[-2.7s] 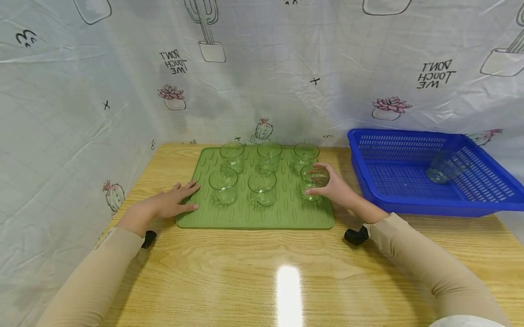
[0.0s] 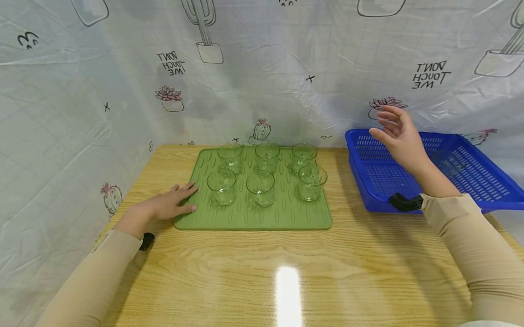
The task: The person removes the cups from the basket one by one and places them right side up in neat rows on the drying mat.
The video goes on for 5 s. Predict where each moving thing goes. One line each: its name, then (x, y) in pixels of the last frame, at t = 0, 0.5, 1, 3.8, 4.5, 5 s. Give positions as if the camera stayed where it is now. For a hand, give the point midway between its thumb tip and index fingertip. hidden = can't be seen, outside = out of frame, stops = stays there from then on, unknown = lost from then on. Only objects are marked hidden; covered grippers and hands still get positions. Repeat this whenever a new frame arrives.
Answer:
right hand: (378, 116) (400, 106) (431, 105) unknown

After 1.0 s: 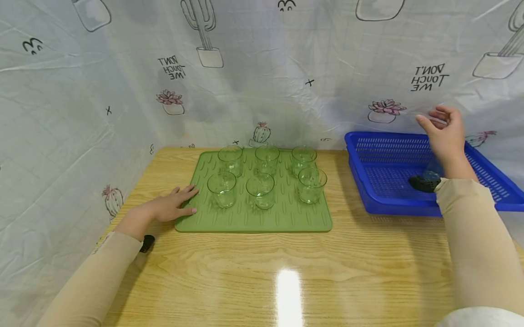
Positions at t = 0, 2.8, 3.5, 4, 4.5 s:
clear glass cup: hidden hidden (427, 155) (419, 153) (410, 152)

